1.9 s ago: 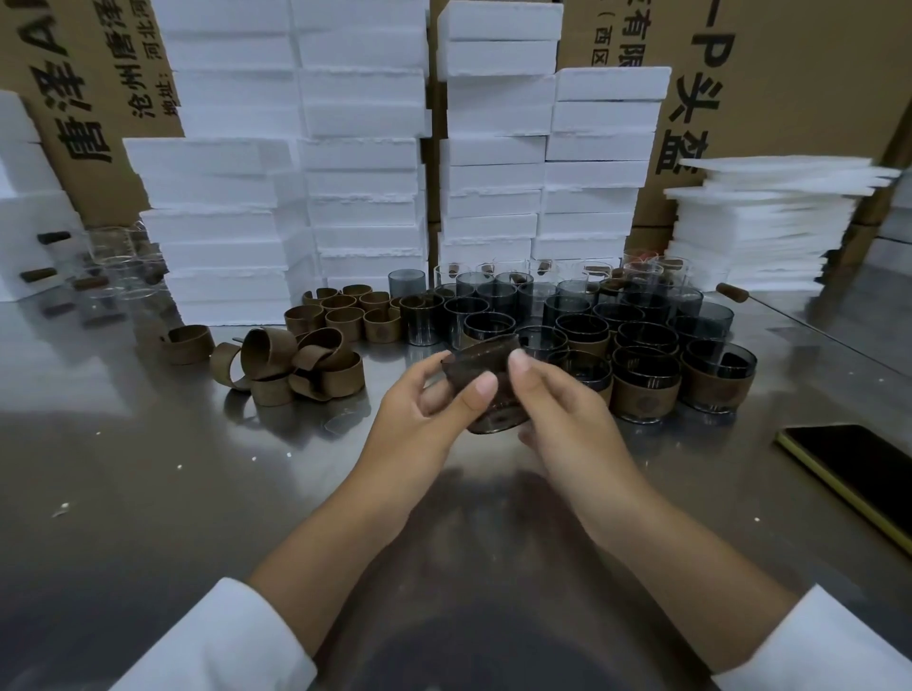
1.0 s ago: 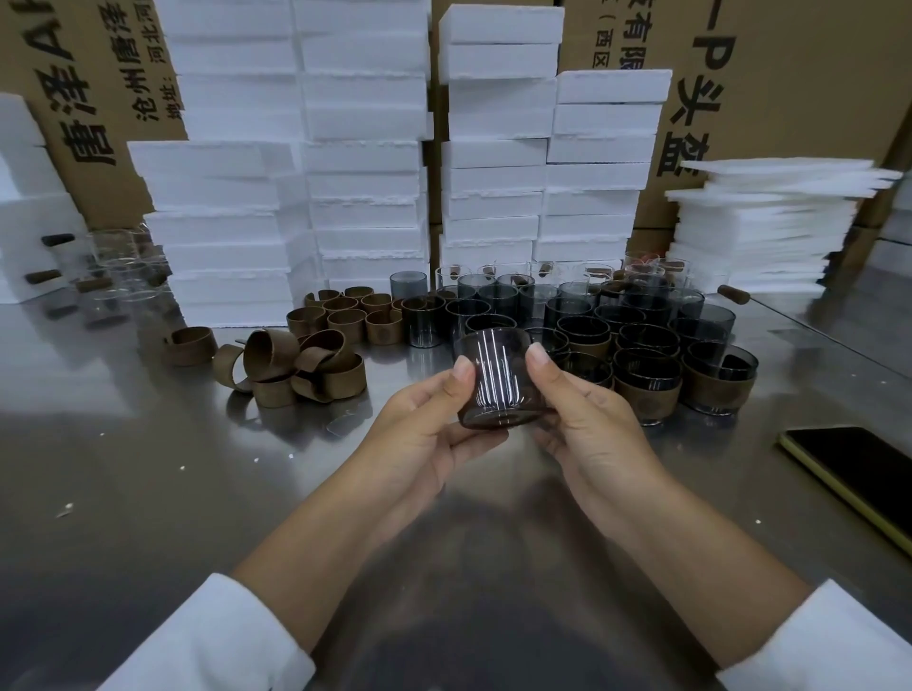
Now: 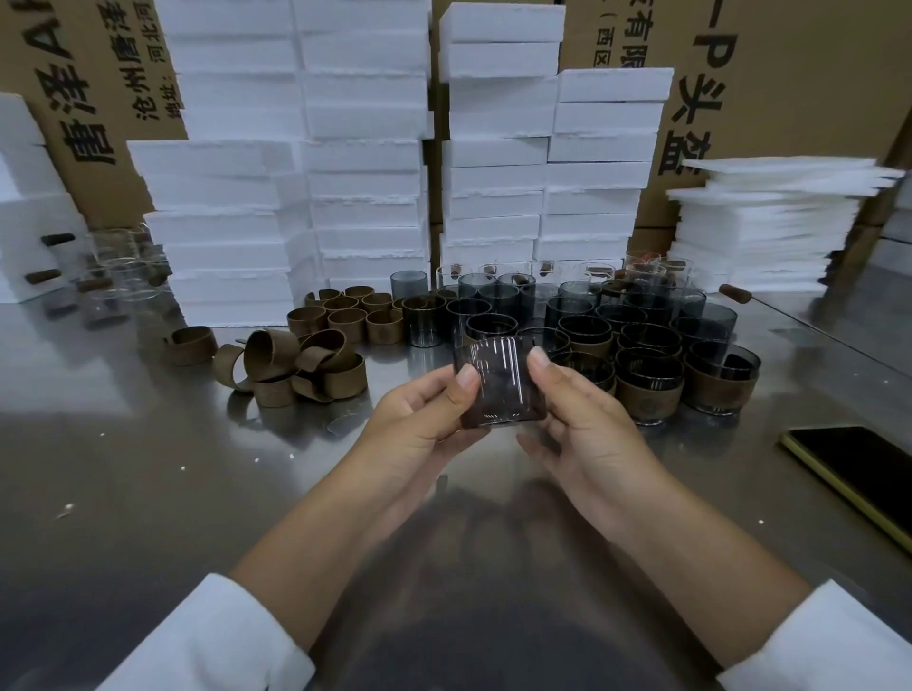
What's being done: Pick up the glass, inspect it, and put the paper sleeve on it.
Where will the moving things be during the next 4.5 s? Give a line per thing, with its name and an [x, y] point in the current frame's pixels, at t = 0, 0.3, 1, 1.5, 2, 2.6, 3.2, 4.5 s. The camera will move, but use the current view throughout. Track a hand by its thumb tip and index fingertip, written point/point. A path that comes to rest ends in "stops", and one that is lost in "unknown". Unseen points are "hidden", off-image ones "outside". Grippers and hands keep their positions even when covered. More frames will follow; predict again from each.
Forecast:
smoky gray glass: [500, 380] [502, 375] [500, 386] [500, 372] [497, 385] [510, 383] [509, 360] [493, 382]
brown paper sleeve: [271, 353] [271, 353] [271, 353] [271, 353] [271, 353] [271, 353] [271, 353] [426, 325]
left hand: [474, 370]/[498, 369] [476, 371]/[502, 368] [486, 378]/[506, 372] [488, 364]/[510, 373] [486, 385]/[502, 383] [520, 416]/[497, 367] [416, 331]/[429, 349] [416, 327]/[426, 354]
right hand: [529, 360]/[503, 367] [535, 351]/[483, 375] [516, 370]/[484, 373] [533, 347]/[474, 363] [517, 372]/[503, 355] [536, 350]/[500, 362] [517, 365]/[498, 374] [509, 369]/[488, 393]

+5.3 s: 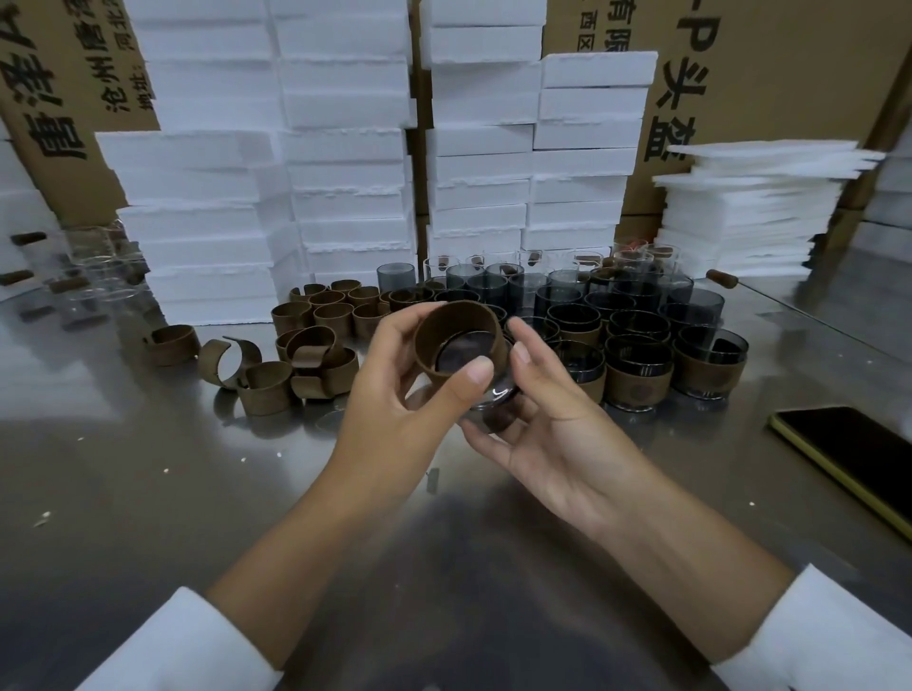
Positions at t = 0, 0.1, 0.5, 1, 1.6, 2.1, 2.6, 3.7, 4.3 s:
smoky gray glass: [479, 380] [481, 384] [492, 387] [503, 380] [490, 370] [482, 375] [478, 375] [492, 394] [474, 382]
brown paper sleeve: [459, 343] [464, 347] [481, 360] [498, 357] [486, 356] [480, 372] [476, 382] [492, 391] [469, 395]
left hand: [497, 366]/[461, 312] [490, 377]/[468, 309] [507, 378]/[482, 302] [491, 383]/[484, 330] [459, 362]/[470, 336] [462, 381]/[475, 365] [444, 393]/[457, 366] [459, 402]/[459, 360] [409, 359]/[430, 361]
right hand: [505, 352]/[489, 314] [510, 346]/[480, 319] [503, 354]/[473, 328] [505, 351]/[477, 325] [511, 340]/[476, 335] [520, 345]/[475, 349] [513, 349]/[475, 353] [467, 397]/[501, 333] [448, 384]/[479, 337]

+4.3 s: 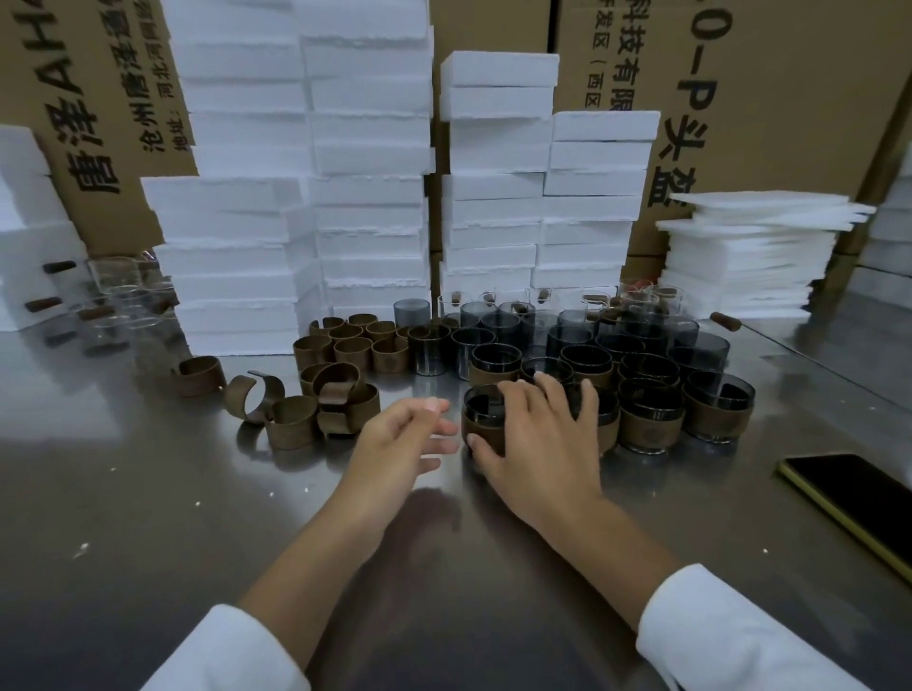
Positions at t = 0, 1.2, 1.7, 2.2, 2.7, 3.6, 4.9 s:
smoky gray glass: [493, 422] [513, 391] stops
brown paper sleeve: [489, 435] [511, 409] stops
smoky gray glass: [472, 348] [472, 350] [451, 318] [506, 424] [518, 433] [529, 427] [534, 439]
left hand: [434, 400]/[454, 402] [414, 396]/[428, 391] [396, 379]/[393, 358] [462, 404]/[503, 402] [449, 386]/[460, 360] [493, 423]/[508, 377] [511, 423]/[537, 413]
right hand: [469, 423]/[498, 378] [469, 356]/[474, 353] [451, 321]/[453, 324] [482, 426]/[483, 393] [475, 445]/[501, 407] [481, 438]/[520, 388] [483, 458]/[523, 420]

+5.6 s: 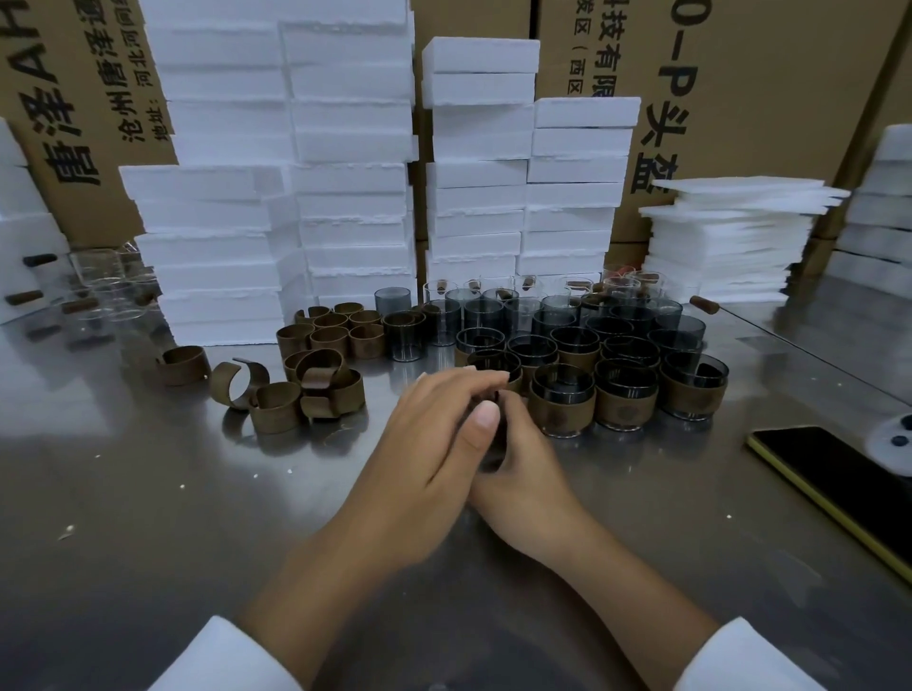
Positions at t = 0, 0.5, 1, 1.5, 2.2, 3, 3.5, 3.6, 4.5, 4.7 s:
smoky gray glass: [487, 425] [510, 410] [478, 413] [468, 412] [489, 403] [491, 400] [488, 398] [486, 399] [467, 406] [470, 402]
left hand: [484, 398]/[509, 371] [468, 388]/[494, 379] [491, 426]/[480, 378] [495, 427]/[468, 375] [509, 439]/[489, 368] [507, 446]/[488, 362] [508, 435]/[490, 358] [506, 434]/[488, 354] [476, 380]/[486, 388] [492, 397]/[487, 389]
right hand: [433, 459]/[451, 395] [463, 428]/[498, 390] [438, 447]/[467, 386] [502, 412]/[477, 418] [513, 379]/[436, 418] [513, 387]/[481, 394] [514, 380]/[457, 379] [512, 379]/[442, 395] [476, 377]/[450, 393] [480, 375]/[461, 398]

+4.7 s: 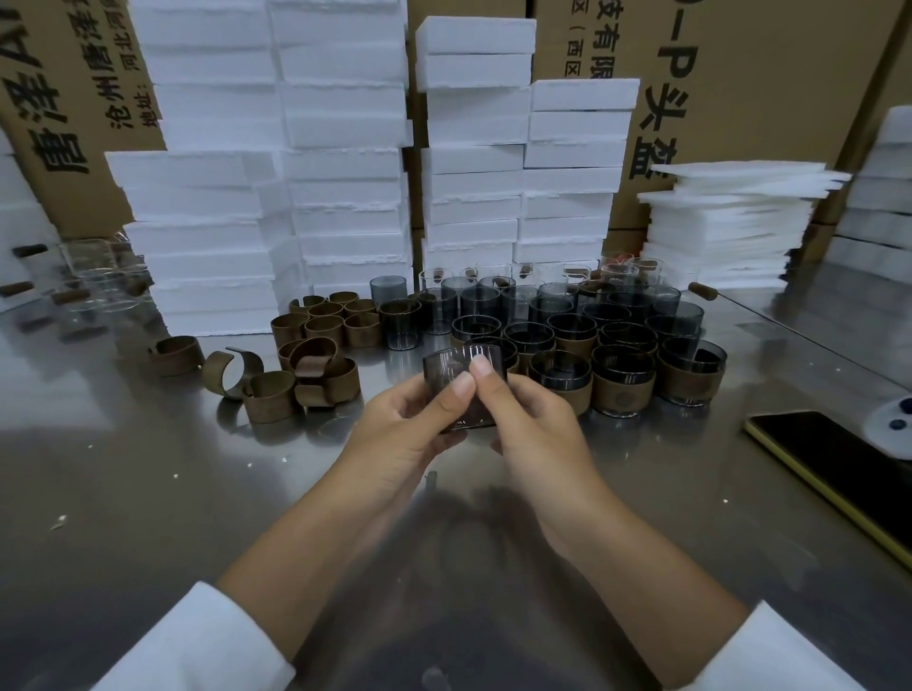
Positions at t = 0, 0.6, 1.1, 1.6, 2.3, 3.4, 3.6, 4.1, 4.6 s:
smoky gray glass: [465, 388] [467, 375] [477, 384] [479, 373] [479, 393] [475, 389] [471, 376] [487, 389] [472, 369]
left hand: [486, 382]/[482, 375] [441, 351]/[486, 355] [469, 385]/[469, 373] [461, 381]/[483, 374] [470, 399]/[470, 377] [463, 398]/[471, 385] [445, 377]/[476, 382] [491, 411]/[484, 388] [440, 359]/[469, 401]
right hand: [474, 361]/[455, 384] [501, 353]/[453, 369] [477, 367]/[466, 363] [509, 352]/[482, 339] [467, 376]/[481, 363] [477, 367]/[484, 370] [501, 359]/[488, 369] [523, 347]/[477, 378] [467, 379]/[481, 362]

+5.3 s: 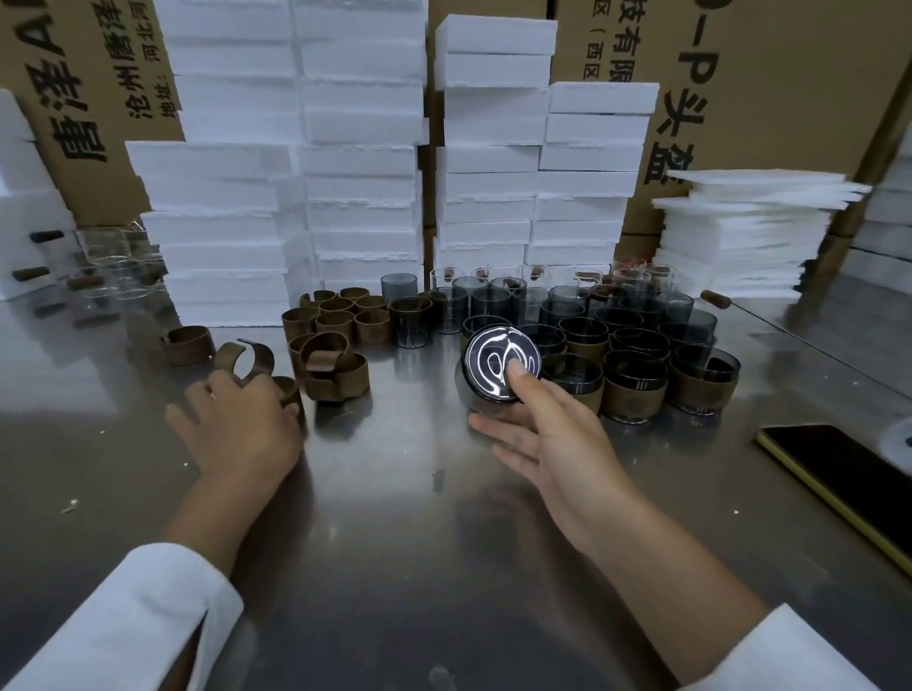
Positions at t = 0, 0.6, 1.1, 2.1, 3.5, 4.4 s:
smoky gray glass: [497, 370] [469, 384] [481, 384] [486, 404] [495, 395] [489, 379]
brown paper sleeve: [279, 400] [399, 367] [465, 363] [481, 378] [493, 381] [489, 384]
left hand: [285, 401]/[265, 396] [432, 333]/[430, 348] [493, 370]/[448, 289] [466, 360]/[486, 323] [465, 373]/[497, 349] [466, 401]/[492, 384]
right hand: [502, 366]/[491, 373] [470, 379]/[474, 369] [485, 379]/[486, 382] [487, 372]/[464, 356] [508, 392]/[479, 344] [535, 348]/[481, 358]

